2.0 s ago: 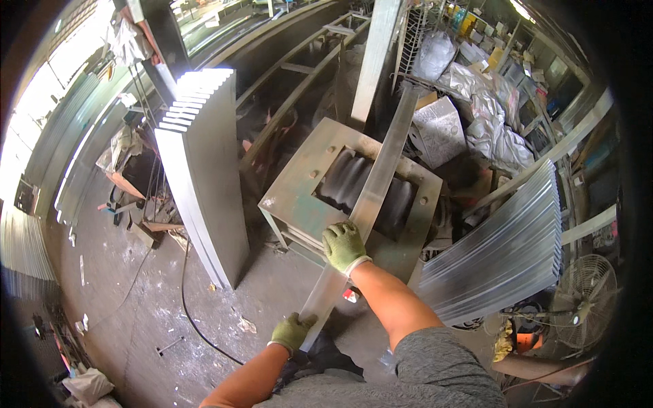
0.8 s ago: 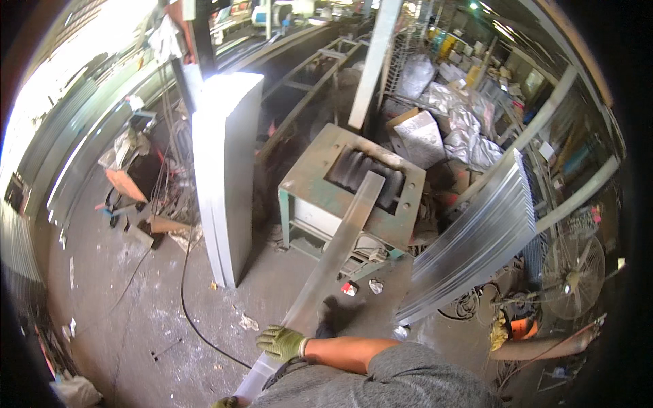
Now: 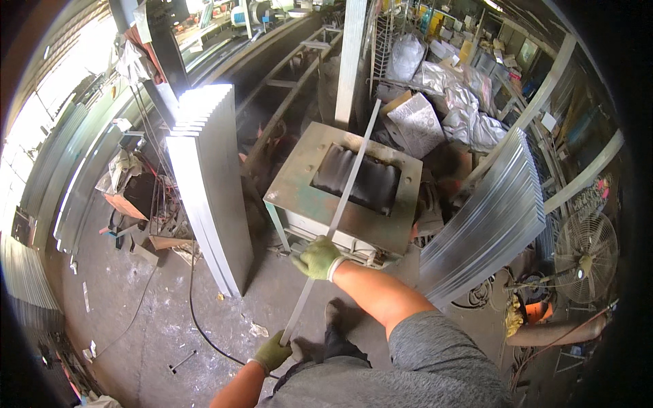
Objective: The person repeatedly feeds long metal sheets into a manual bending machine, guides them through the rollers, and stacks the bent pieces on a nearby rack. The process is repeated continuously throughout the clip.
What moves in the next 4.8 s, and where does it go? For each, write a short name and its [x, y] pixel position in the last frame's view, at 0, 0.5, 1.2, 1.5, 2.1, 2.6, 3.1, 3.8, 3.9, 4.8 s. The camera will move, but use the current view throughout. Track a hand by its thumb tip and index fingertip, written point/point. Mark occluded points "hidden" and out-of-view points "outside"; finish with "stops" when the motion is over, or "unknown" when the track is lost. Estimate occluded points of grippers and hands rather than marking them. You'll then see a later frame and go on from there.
long flat silver metal bar: [337, 219] [321, 260] [309, 266] [335, 201] [362, 134] [357, 174] [326, 265] [336, 228] [343, 219] [340, 241]
left hand: [291, 347]/[290, 336] [271, 391]/[267, 380] [246, 393]/[241, 384] [278, 324]/[269, 324] [323, 207]/[318, 207] [313, 274]/[305, 278] [262, 392]/[260, 389] [265, 356]/[260, 349] [276, 342]/[270, 339] [295, 333]/[290, 337]
right hand: [294, 259]/[309, 263] [269, 330]/[283, 332] [252, 347]/[262, 342] [297, 266]/[296, 251] [399, 340]/[398, 344] [339, 296]/[340, 293] [295, 310]/[294, 301] [309, 253]/[312, 252] [318, 231]/[321, 231] [320, 235]/[325, 233]

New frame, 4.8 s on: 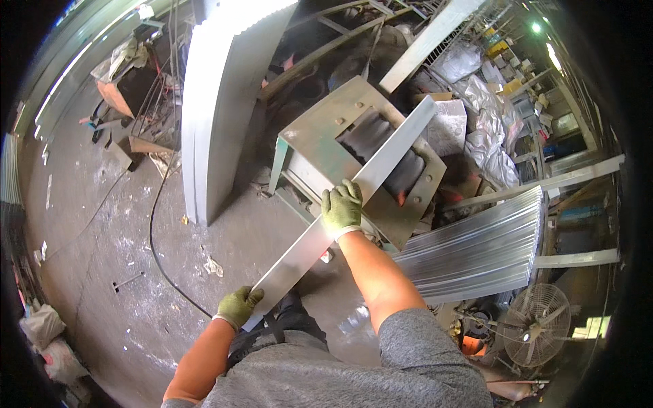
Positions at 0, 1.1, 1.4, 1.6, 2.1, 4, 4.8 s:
long flat silver metal bar: [342, 209] [288, 261] [328, 213] [352, 188] [396, 134] [408, 121] [384, 167]
left hand: [262, 292]/[253, 293] [182, 359]/[179, 361] [239, 311]/[224, 309] [283, 260]/[267, 262] [358, 181]/[340, 181] [340, 206]/[340, 200] [326, 256]/[308, 255]
right hand: [324, 195]/[328, 194] [229, 306]/[229, 293] [298, 226]/[302, 205] [322, 217]/[334, 198] [351, 231]/[358, 218] [348, 168]/[349, 169] [342, 181]/[345, 184]

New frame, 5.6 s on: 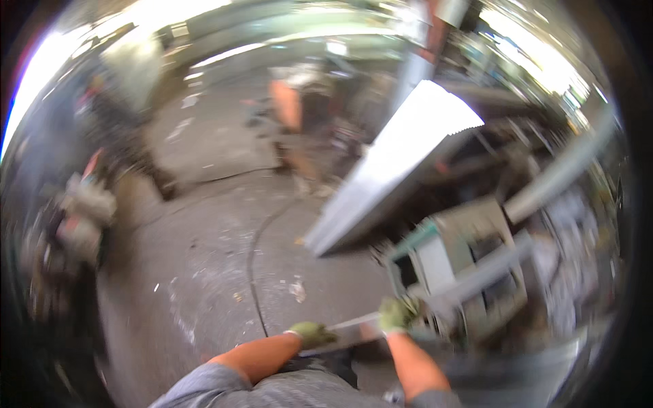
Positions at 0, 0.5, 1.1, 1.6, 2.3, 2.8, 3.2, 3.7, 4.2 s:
long flat silver metal bar: [434, 301] [396, 310] [393, 303] [418, 289] [520, 221] [317, 251] [397, 305] [414, 303] [459, 291]
left hand: [338, 339]/[325, 333] [272, 342]/[258, 337] [240, 323]/[230, 317] [241, 292]/[240, 277] [310, 281]/[315, 257] [247, 254]/[229, 222] [248, 319]/[247, 296] [284, 332]/[283, 327] [359, 333]/[354, 327]
right hand: [384, 303]/[386, 307] [324, 310]/[327, 315] [405, 314]/[407, 308] [410, 294]/[404, 279] [440, 282]/[441, 273] [373, 300]/[374, 285] [380, 316]/[376, 306] [411, 308]/[407, 298] [465, 291]/[461, 286]

